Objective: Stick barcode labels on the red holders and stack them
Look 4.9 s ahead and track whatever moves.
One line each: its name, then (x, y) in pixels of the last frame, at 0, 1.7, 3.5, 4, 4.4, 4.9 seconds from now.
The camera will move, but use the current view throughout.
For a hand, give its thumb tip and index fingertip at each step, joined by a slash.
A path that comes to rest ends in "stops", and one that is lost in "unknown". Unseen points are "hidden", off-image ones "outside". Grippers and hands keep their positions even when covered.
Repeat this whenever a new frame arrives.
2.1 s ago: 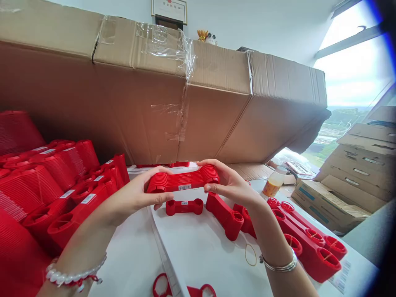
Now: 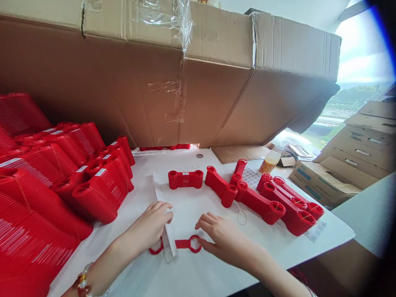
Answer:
single red holder: (179, 244) (179, 244) (150, 269) (146, 190) (160, 136) (165, 140)
barcode label strip: (163, 223) (145, 254) hidden (212, 258) hidden (184, 142)
left hand: (157, 227)/(169, 231) (160, 218)/(155, 211) (123, 284)/(134, 248) (123, 200)/(128, 188) (142, 136)/(129, 126) (128, 129)/(125, 136)

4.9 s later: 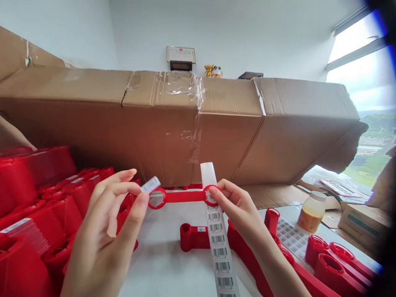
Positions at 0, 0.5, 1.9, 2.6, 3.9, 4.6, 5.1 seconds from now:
stack of red holders: (201, 237) (201, 237) (201, 237) (201, 237) (201, 237) (194, 241) (189, 244)
single red holder: (184, 196) (182, 205) (183, 206) (177, 208) (210, 226) hidden hidden
barcode label strip: (218, 235) (216, 239) (215, 240) (207, 243) (277, 223) (260, 281) outside
left hand: (146, 194)/(142, 198) (171, 202)/(168, 213) (175, 202)/(172, 212) (185, 201)/(166, 193) (214, 228)/(206, 233) unknown
right hand: (208, 187)/(213, 203) (207, 193)/(209, 211) (206, 197)/(208, 215) (200, 199)/(201, 218) (261, 186)/(266, 189) (241, 234)/(234, 220) (242, 296)/(245, 287)

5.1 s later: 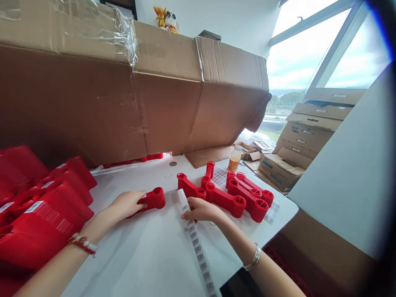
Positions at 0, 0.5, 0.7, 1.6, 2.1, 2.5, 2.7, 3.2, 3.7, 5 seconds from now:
stack of red holders: (145, 202) (129, 225) (132, 225) (137, 229) (141, 229) (140, 230) (138, 231) (132, 231) (130, 231) (125, 233)
barcode label strip: (196, 241) (184, 248) stops
rubber band: (212, 218) (213, 220) (212, 219) (147, 218) (133, 223) (138, 226) (139, 227) (137, 230) (136, 230) (135, 225)
left hand: (150, 204)/(143, 205) (117, 235)/(118, 237) (117, 234)/(119, 236) (119, 238)/(126, 232) (116, 236)/(115, 243) (116, 238)/(120, 240) (117, 242)/(122, 237) (124, 242)/(119, 235) (122, 244)/(118, 238) (118, 230)/(117, 206)
right hand: (181, 217)/(184, 212) (213, 226)/(215, 228) (217, 224)/(213, 227) (155, 206)/(155, 205) (136, 235)/(131, 203) (137, 245)/(131, 215) (141, 247)/(134, 224) (141, 244)/(137, 228) (134, 238)/(139, 227) (137, 246)/(136, 227)

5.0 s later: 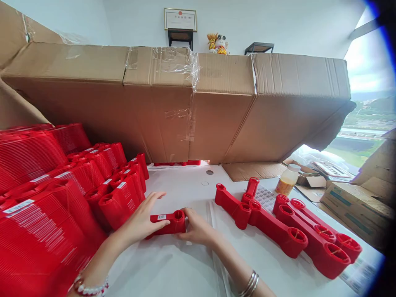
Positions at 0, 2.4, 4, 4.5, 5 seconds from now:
stack of red holders: (165, 224) outside outside outside outside
left hand: (166, 218)/(166, 198) outside unknown
right hand: (177, 239)/(177, 222) outside outside outside unknown

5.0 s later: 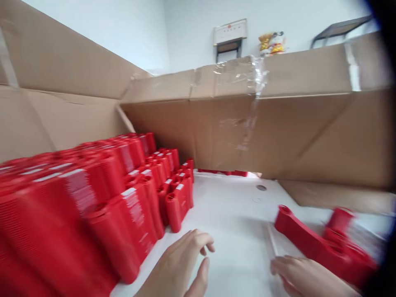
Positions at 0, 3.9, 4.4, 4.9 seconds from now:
stack of red holders: (306, 239) (256, 270) (256, 268) (263, 266)
left hand: (193, 261)/(209, 250) (256, 275)/(254, 268) (250, 260)/(252, 262) (251, 258)/(251, 261)

